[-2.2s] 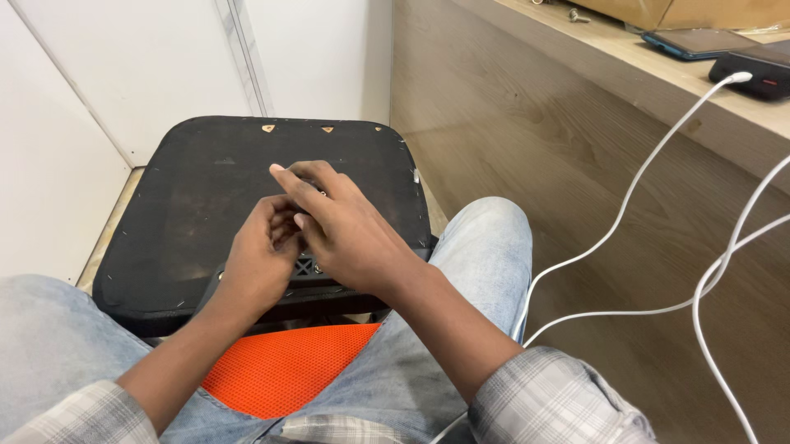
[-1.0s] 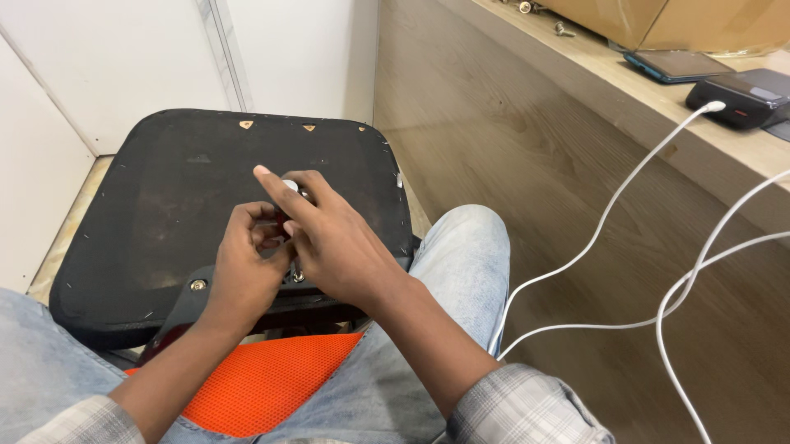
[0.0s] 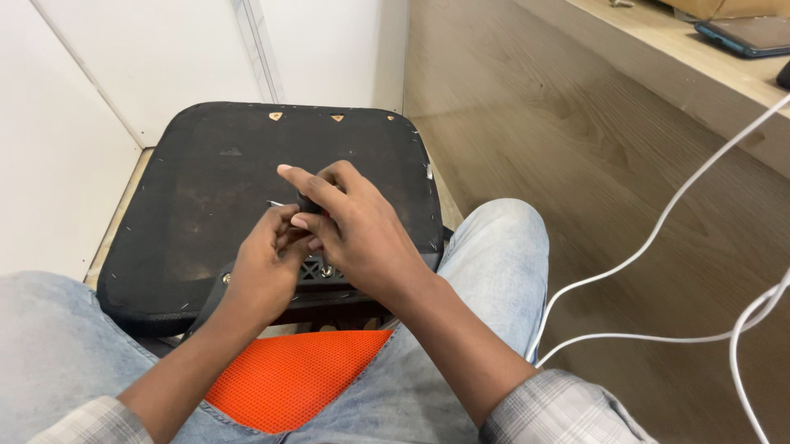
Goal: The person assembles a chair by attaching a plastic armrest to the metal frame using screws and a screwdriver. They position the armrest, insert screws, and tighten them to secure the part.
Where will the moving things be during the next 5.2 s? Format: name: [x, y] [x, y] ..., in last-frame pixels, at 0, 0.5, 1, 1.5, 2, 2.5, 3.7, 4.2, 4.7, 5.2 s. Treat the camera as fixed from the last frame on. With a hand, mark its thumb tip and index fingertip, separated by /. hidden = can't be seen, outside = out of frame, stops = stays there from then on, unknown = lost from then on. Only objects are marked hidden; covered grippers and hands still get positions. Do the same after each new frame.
red and black screwdriver: [311, 215] [311, 223] [314, 217] [319, 218] [331, 218] [333, 216] [311, 207] [329, 200] [307, 224] [299, 223]
left hand: [310, 237]/[309, 213] [315, 246]/[319, 233] [326, 246]/[320, 220] [327, 245]/[325, 218] [336, 245]/[331, 222] [334, 247]/[338, 224] [332, 274]/[323, 263] [323, 280]/[320, 264] [327, 270]/[314, 258] [322, 260]/[317, 237]
right hand: [300, 223]/[284, 170] [297, 232]/[278, 175] [306, 227]/[276, 171] [314, 228]/[295, 161] [325, 232]/[300, 175] [325, 225]/[310, 183] [298, 212]/[270, 163] [318, 206]/[309, 133] [294, 232]/[274, 183] [294, 236]/[262, 194]

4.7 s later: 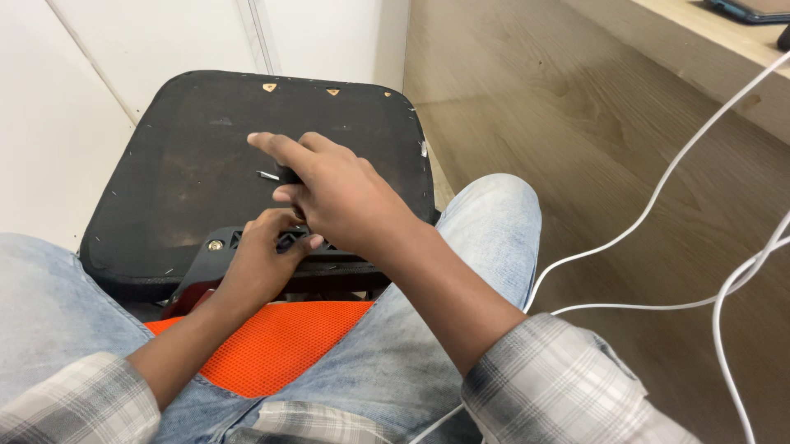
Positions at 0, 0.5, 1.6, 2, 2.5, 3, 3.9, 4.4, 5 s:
red and black screwdriver: [293, 185] [285, 186] [267, 204] [283, 197] [287, 195] [294, 195] [302, 195] [295, 168] [213, 176]
left hand: [317, 240]/[304, 229] [310, 228]/[306, 204] [294, 219]/[293, 201] [293, 216]/[295, 210] [308, 218]/[308, 194] [304, 219]/[302, 201] [299, 208]/[297, 178] [231, 247]/[229, 229] [218, 247]/[205, 243]
right hand: [279, 192]/[259, 140] [279, 196]/[245, 151] [263, 217]/[240, 170] [262, 208]/[243, 153] [280, 204]/[256, 173] [285, 219]/[271, 175] [298, 189]/[267, 155] [288, 172]/[280, 119] [199, 180]/[189, 129]

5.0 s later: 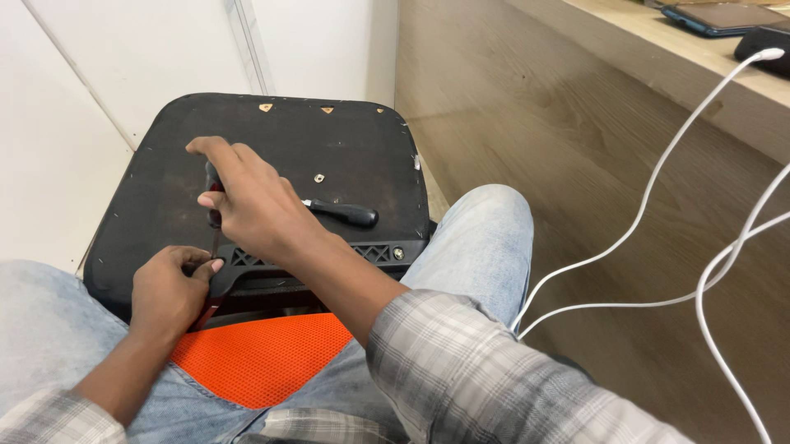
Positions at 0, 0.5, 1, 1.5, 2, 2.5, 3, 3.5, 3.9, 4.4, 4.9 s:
red and black screwdriver: [215, 191] hidden hidden hidden hidden hidden hidden hidden [202, 203] [361, 138] [331, 182]
black chair seat with attached armrest: [265, 195] [265, 195] [265, 195] [265, 195] [265, 195] [265, 195] [265, 195] [265, 195] [265, 195] [265, 195] [264, 177]
left hand: [220, 262]/[207, 258] [210, 265]/[204, 256] [212, 265]/[201, 266] [192, 220]/[176, 206] [189, 209]/[169, 184] [199, 217]/[184, 193] [199, 220]/[194, 233] [190, 193]/[188, 190] [219, 227]/[208, 215] [239, 255]/[221, 233] [267, 288]/[249, 240]
right hand: [202, 195]/[192, 148] [132, 216]/[88, 170] [120, 235]/[106, 203] [112, 236]/[94, 207] [103, 214]/[122, 205] [127, 213]/[147, 215] [100, 241]/[133, 221] [112, 203]/[108, 186] [166, 154]/[201, 159] [358, 169]/[358, 170] [352, 203]/[362, 182]

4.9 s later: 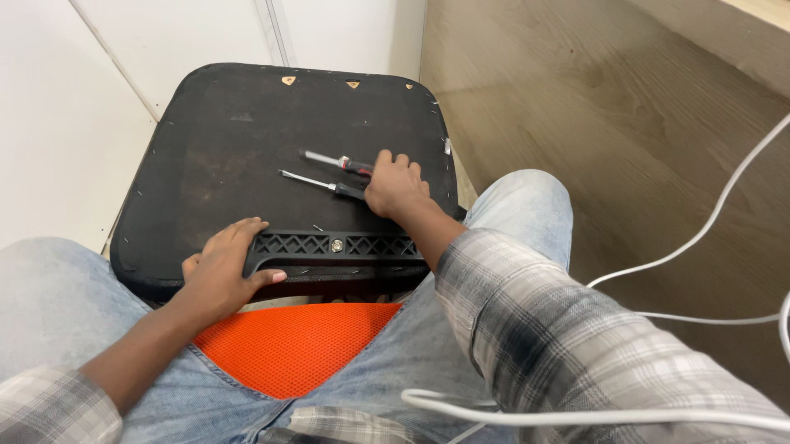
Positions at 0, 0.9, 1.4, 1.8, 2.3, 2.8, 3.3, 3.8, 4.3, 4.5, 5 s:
red and black screwdriver: [352, 166] [332, 169] [321, 159] [287, 151] [312, 167] [277, 143] [278, 132] [214, 110] stops
black chair seat with attached armrest: [286, 166] [283, 159] [280, 149] [287, 144] [281, 143] [283, 140] [305, 141] [311, 146] [302, 158] [296, 154] [301, 151]
black-handled screwdriver: [341, 189] [333, 172] [321, 168] [286, 155] [320, 190] [272, 141] [219, 88] stops
left hand: [281, 277]/[263, 225] [247, 255]/[230, 214] [196, 214]/[131, 190] [247, 225]/[259, 247] [250, 230]/[255, 248] [219, 214]/[224, 225] [211, 215]/[204, 237] [184, 198]/[175, 211] [161, 194]/[145, 205] [162, 198]/[134, 204] [216, 239]/[232, 267]
right hand: [374, 191]/[385, 168] [341, 196]/[355, 174] [318, 190]/[338, 161] [307, 180]/[310, 154] [270, 208]/[259, 207] [284, 174]/[286, 172] [278, 163]/[281, 163] [296, 143]/[298, 148] [314, 151]/[310, 151] [318, 170]/[318, 155] [324, 167]/[325, 148]

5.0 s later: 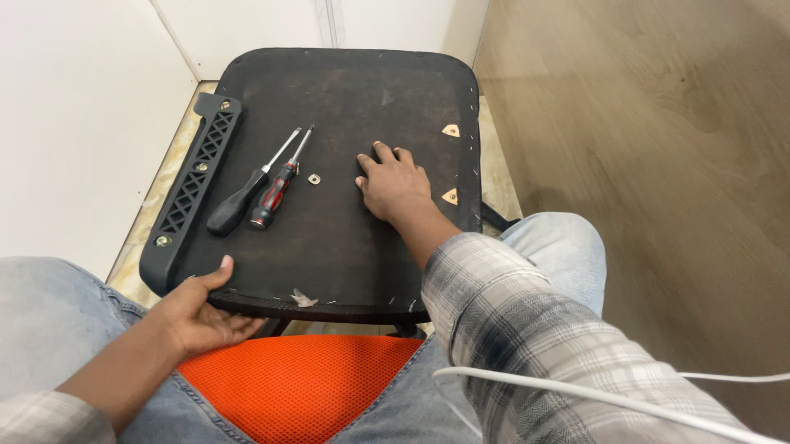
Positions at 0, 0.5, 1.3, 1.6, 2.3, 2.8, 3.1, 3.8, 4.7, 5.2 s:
black chair seat with attached armrest: [331, 176] [301, 195] [305, 166] [295, 150] [282, 142] [282, 152] [283, 156] [289, 152] [264, 150] [290, 148]
left hand: [230, 255]/[247, 282] [166, 219]/[174, 234] [192, 218]/[194, 238] [177, 207]/[182, 224] [153, 226]/[152, 241] [154, 236]/[153, 247] [155, 235]/[152, 251] [158, 227]/[114, 237] [233, 198]/[197, 177] [304, 205]/[285, 177]
right hand: [358, 180]/[362, 155] [337, 194]/[344, 166] [381, 177]/[393, 147] [407, 162]/[423, 146] [429, 157]/[442, 168] [434, 176]/[453, 176] [425, 178]/[461, 167] [423, 151]/[452, 138] [481, 180]/[496, 171] [511, 212]/[514, 209]

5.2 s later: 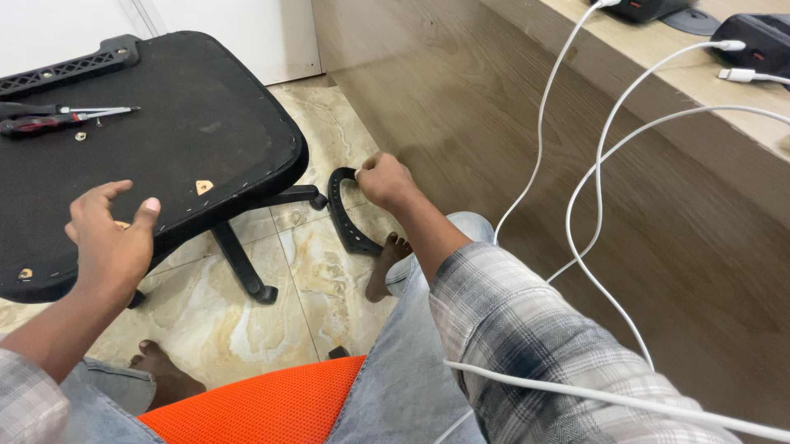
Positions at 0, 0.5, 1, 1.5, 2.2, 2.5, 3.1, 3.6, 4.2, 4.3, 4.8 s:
black chair seat with attached armrest: [117, 154] [129, 151] [85, 168] [37, 201] stops
black plastic armrest: [347, 222] [347, 222] [347, 222] [347, 222] [250, 317] [244, 295] [250, 280] [298, 267] [368, 234] [373, 224] [359, 158]
left hand: [156, 210]/[129, 188] [160, 229]/[145, 209] [165, 265]/[159, 254] [193, 305]/[190, 297] [203, 319]/[201, 316] [207, 313]/[205, 310] [198, 308]/[199, 308] [195, 305]/[201, 304] [191, 300]/[199, 295] [187, 300]/[197, 292] [178, 297]/[190, 288]
right hand: [359, 174]/[365, 172] [345, 186]/[352, 187] [315, 209]/[319, 202] [273, 254]/[282, 240] [290, 323]/[290, 294] [287, 311]/[292, 282] [292, 268]/[288, 257] [333, 252]/[343, 236] [395, 238]/[407, 230] [399, 219]/[412, 214] [393, 131]/[400, 135]

